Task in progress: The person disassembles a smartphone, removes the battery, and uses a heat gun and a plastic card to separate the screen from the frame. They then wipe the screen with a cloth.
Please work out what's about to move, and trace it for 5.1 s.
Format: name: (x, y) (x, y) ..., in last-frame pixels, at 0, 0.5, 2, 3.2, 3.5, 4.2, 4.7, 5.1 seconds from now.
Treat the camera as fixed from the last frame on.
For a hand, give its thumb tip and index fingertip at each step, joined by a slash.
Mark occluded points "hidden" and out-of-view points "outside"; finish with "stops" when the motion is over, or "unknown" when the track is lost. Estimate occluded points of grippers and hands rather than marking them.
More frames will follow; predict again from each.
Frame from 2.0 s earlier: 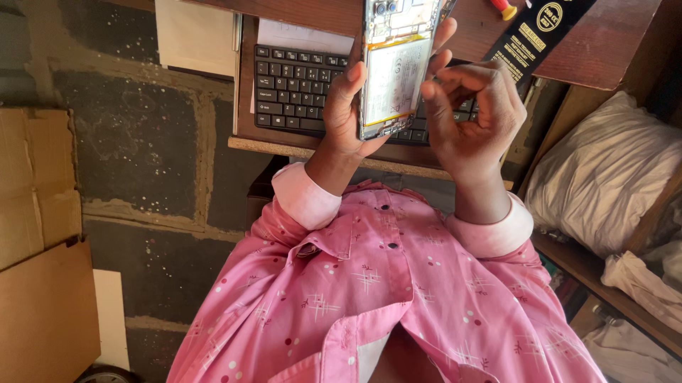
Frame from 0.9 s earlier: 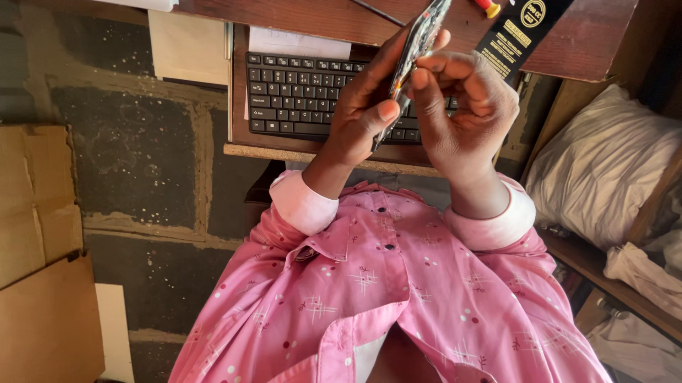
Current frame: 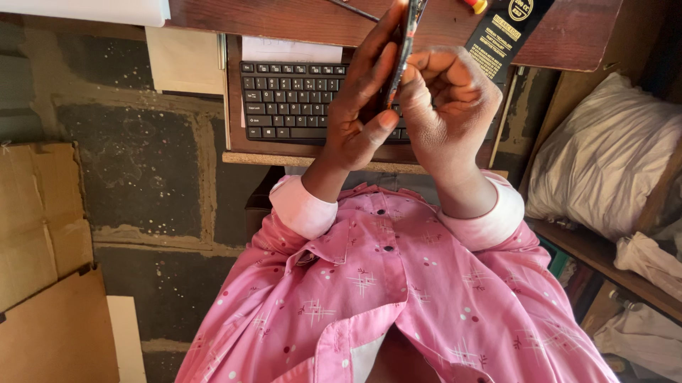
opened smartphone: (404, 51) (362, 62) (374, 68) (353, 61) (357, 61) (379, 77) (387, 79) (352, 57)
silver phone battery with yellow edges: (373, 91) (367, 90) (377, 92) (360, 78) (364, 81) (380, 99) (386, 100) (359, 77)
left hand: (390, 123)/(390, 50) (323, 91)/(352, 19) (322, 71)/(398, 45) (292, 48)/(369, 23) (296, 49)/(376, 22) (320, 78)/(403, 52) (339, 101)/(407, 51) (297, 57)/(364, 23)
right hand: (403, 71)/(409, 68) (412, 74)/(425, 66) (410, 80)/(420, 81) (388, 83)/(397, 83) (402, 91)/(403, 93) (389, 91)/(433, 64) (421, 68)/(431, 69) (454, 108)/(444, 112)

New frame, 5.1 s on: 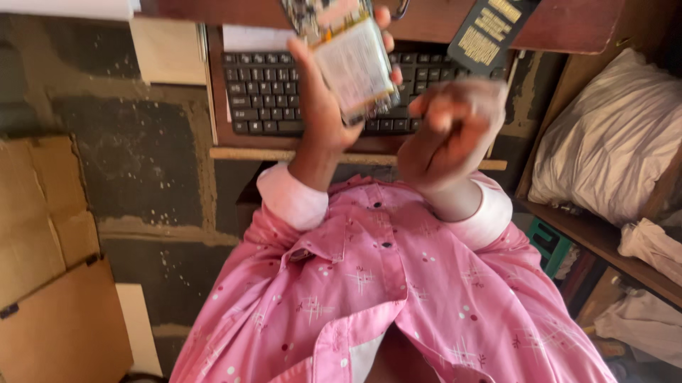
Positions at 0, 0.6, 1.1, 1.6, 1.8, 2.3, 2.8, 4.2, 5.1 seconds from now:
opened smartphone: (346, 45) (374, 65) (382, 69) (347, 58) (351, 59) (346, 56) (345, 61) (348, 68) (354, 58)
silver phone battery with yellow edges: (355, 66) (377, 90) (382, 95) (357, 79) (358, 73) (351, 75) (355, 82) (362, 83) (363, 74)
red and yellow screwdriver: hidden hidden hidden hidden hidden hidden hidden (453, 155) (478, 120)
left hand: (288, 47)/(359, 8) (330, 101)/(383, 43) (333, 91)/(398, 38) (289, 53)/(364, 36) (290, 48)/(359, 31) (287, 49)/(356, 33) (342, 72)/(364, 38) (336, 80)/(367, 39) (306, 57)/(366, 32)
right hand: (451, 98)/(440, 102) (407, 50)/(418, 48) (418, 56)/(427, 56) (439, 64)/(447, 64) (405, 102)/(438, 100) (455, 46)/(463, 46) unknown

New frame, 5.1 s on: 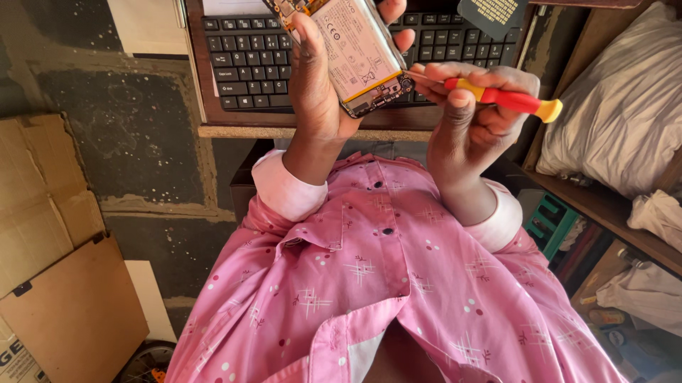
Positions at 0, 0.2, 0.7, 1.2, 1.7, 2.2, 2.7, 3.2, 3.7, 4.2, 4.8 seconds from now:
opened smartphone: (345, 27) (346, 28) (347, 28) (360, 29) (349, 30) (348, 36) (341, 36) (345, 32) (359, 41) (345, 39) (337, 40)
silver phone battery with yellow edges: (356, 46) (357, 47) (355, 47) (366, 49) (359, 49) (363, 52) (360, 52) (356, 50) (367, 57) (360, 56) (360, 56)
red and yellow screwdriver: (488, 96) (491, 101) (491, 105) (478, 92) (475, 143) (474, 138) (474, 120) (490, 108) (482, 148) (474, 149) (457, 147)
left hand: (289, 28)/outside (287, 26)/outside (285, 22)/outside (300, 21)/(371, 3) (291, 31)/(360, 5) (300, 43)/(363, 10) (307, 52)/(364, 9) (288, 32)/(364, 15) (296, 33)/(374, 15) (291, 42)/(363, 16) (304, 61)/(361, 13)
right hand: (462, 93)/(479, 81) (463, 99)/(482, 85) (463, 102)/(485, 84) (457, 93)/(475, 80) (453, 143)/(479, 120) (448, 138)/(473, 113) (442, 113)/(464, 98) (465, 108)/(484, 88) (458, 147)/(481, 126) (449, 150)/(470, 120) (421, 133)/(454, 118)

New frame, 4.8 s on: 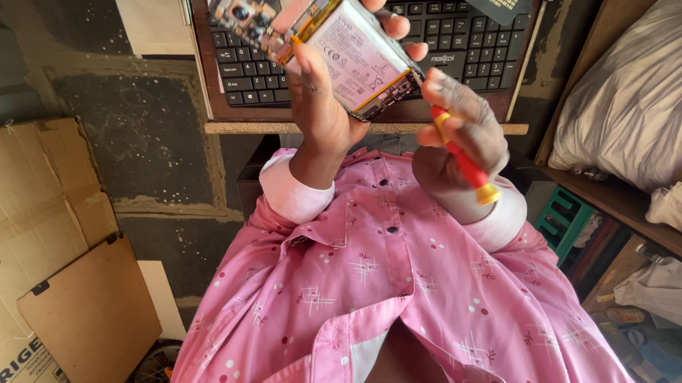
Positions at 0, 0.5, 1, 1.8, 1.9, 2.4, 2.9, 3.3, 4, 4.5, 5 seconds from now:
opened smartphone: (330, 43) (326, 38) (330, 45) (327, 50) (326, 49) (326, 48) (313, 53) (314, 52) (313, 51) (312, 53) (319, 56)
silver phone battery with yellow edges: (354, 57) (348, 55) (342, 63) (335, 65) (334, 63) (338, 64) (327, 68) (327, 65) (325, 65) (321, 67) (328, 70)
red and yellow screwdriver: (455, 147) (479, 109) (484, 113) (465, 130) (464, 128) (480, 110) (473, 99) (461, 127) (454, 130) (451, 127) (436, 165)
left hand: (297, 65)/(354, 13) (284, 58)/(354, 12) (265, 49)/(338, 18) (260, 38)/(331, 33) (258, 37)/(330, 35) (255, 42)/(345, 42) (240, 50)/(341, 45) (242, 47)/(345, 53) (242, 47)/(337, 51) (246, 39)/(326, 35) (250, 41)/(330, 36)
right hand: (418, 133)/(451, 117) (452, 106)/(476, 90) (457, 112)/(475, 96) (437, 129)/(459, 110) (438, 129)/(459, 110) (454, 111)/(468, 97) (451, 108)/(463, 91) (438, 128)/(457, 108) (428, 135)/(447, 116) (426, 133)/(444, 115) (409, 159)/(424, 141)

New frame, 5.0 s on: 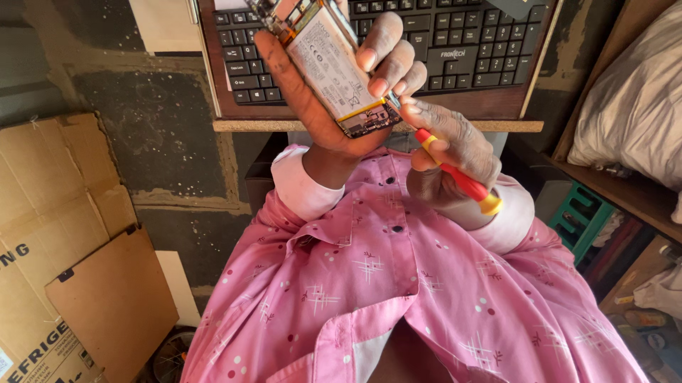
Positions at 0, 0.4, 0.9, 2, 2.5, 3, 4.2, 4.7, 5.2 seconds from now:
silver phone battery with yellow edges: (332, 66) (329, 58) (330, 56) (323, 63) (331, 62) (324, 63) (333, 57) (318, 71) (311, 85)
red and yellow screwdriver: (445, 165) (431, 156) (447, 139) (427, 162) (439, 133) (439, 118) (497, 108) outside hidden
left hand: (253, 36)/(334, 30) (251, 31)/(330, 33) (262, 25)/(331, 22) (259, 23)/(324, 25) (256, 34)/(343, 36) (254, 38)/(334, 36) (256, 30)/(353, 32) (251, 27)/(339, 42) (249, 23)/(331, 66)
right hand: (417, 158)/(434, 139) (407, 136)/(428, 127) (416, 142)/(430, 118) (397, 154)/(411, 145) (409, 135)/(429, 114) (415, 122)/(428, 104) (484, 118)/(492, 92) outside outside

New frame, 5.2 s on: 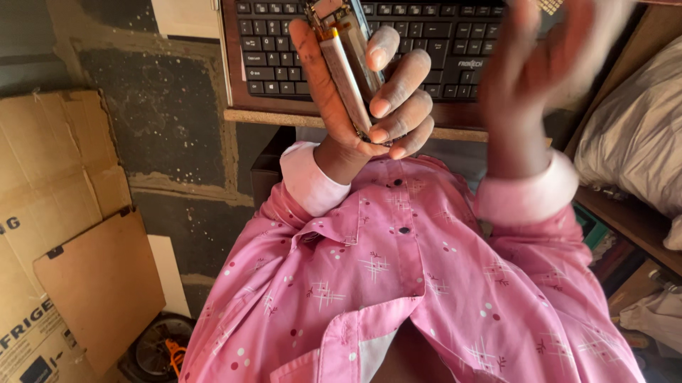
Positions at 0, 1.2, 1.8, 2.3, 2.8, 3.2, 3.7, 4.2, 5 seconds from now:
opened smartphone: (352, 55) (370, 56) (364, 51) (354, 37) (355, 11) (379, 40) (385, 49) (386, 52) (386, 55)
silver phone battery with yellow edges: (345, 85) (356, 136) (345, 136) (411, 128) (481, 62) (481, 60) (480, 68) (479, 78) (472, 86)
left hand: (289, 18)/(372, 69) (298, 90)/(432, 22) (283, 65)/(413, 22) (265, 25)/(396, 15) outside (320, 12)/(411, 22) (411, 90)/(418, 49) (408, 86)/(411, 43) (399, 80)/(410, 51)
right hand: (517, 8)/(535, 1) (346, 158)/(370, 161) (363, 151)/(372, 174) (421, 151)/(442, 156) (468, 95)/(515, 106) (457, 94)/(498, 98) (451, 107)/(499, 100) (445, 109)/(502, 111) (432, 144)/(476, 142)

